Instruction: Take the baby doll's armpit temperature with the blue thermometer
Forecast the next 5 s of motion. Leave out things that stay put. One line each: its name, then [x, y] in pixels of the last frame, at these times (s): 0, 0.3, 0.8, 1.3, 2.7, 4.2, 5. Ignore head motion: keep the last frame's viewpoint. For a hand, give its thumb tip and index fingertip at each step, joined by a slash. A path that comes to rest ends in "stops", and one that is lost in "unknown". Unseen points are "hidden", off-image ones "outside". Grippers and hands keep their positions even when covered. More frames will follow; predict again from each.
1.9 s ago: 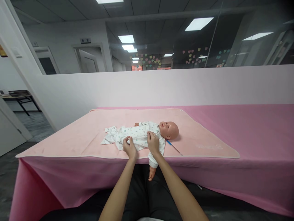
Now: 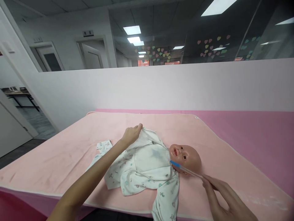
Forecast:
left hand: [140, 130]/[141, 129] [146, 127]/[147, 128] [152, 138]/[149, 138] [130, 155]/[136, 157] [132, 163]/[128, 165] [147, 137]/[145, 142] unknown
right hand: [204, 185]/[200, 179] [162, 145]/[158, 149] [161, 139]/[162, 132] [167, 157]/[163, 161] [169, 155]/[165, 154] unknown

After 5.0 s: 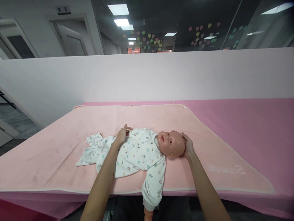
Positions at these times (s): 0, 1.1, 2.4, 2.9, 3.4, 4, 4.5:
right hand: [182, 132]/[174, 133] [180, 134]/[176, 134] [184, 133]/[178, 133] [187, 134]/[182, 133] [182, 134]/[178, 135] stops

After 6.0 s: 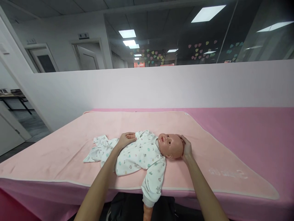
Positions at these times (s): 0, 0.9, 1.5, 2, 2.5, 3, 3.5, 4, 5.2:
blue thermometer: hidden hidden hidden hidden hidden [154, 134] [156, 123] [153, 128] [183, 171]
left hand: [136, 140]/[135, 134] [131, 136]/[132, 134] [151, 145]/[153, 143] [150, 146]/[153, 146] [145, 132]/[144, 135] [147, 144]/[143, 143] [145, 146]/[144, 149] stops
right hand: [181, 136]/[176, 136] [178, 137]/[176, 137] [165, 138]/[162, 141] [158, 149]/[154, 147] [148, 141]/[146, 139] [161, 131]/[160, 134] [180, 124]/[175, 135] [176, 132]/[168, 137] [154, 151]/[153, 144]

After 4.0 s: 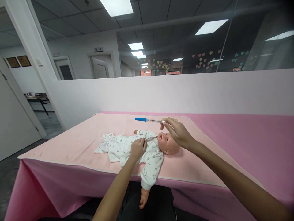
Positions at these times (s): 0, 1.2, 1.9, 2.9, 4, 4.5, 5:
blue thermometer: [149, 120] [177, 163] stops
left hand: [145, 141]/[145, 143] [145, 142]/[145, 144] [145, 145]/[148, 143] [147, 145]/[150, 144] [147, 146]/[150, 141] [148, 147]/[151, 144] [149, 148]/[151, 147]
right hand: [165, 123]/[160, 127] [153, 145]/[152, 139] [152, 144]/[150, 141] [151, 144]/[150, 140] [152, 145]/[152, 142] stops

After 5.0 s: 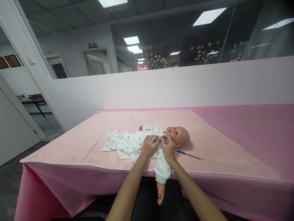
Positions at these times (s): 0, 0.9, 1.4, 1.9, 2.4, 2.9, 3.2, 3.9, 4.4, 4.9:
left hand: [159, 142]/[161, 141] [149, 142]/[152, 139] [151, 143]/[153, 138] [151, 143]/[153, 140] stops
right hand: [163, 137]/[162, 137] [155, 141]/[153, 138] unknown

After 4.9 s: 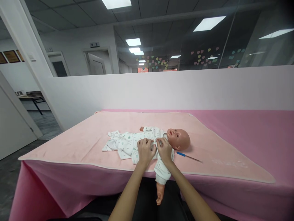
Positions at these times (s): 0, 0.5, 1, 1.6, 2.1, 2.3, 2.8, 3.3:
left hand: [153, 145]/[153, 143] [145, 149]/[147, 145] [145, 149]/[146, 147] [146, 149]/[147, 146] [145, 148]/[146, 147] [145, 148]/[146, 147] [145, 149]/[146, 147] [138, 147]/[140, 145]
right hand: [160, 141]/[156, 141] [150, 145]/[146, 142] [150, 146]/[147, 146] stops

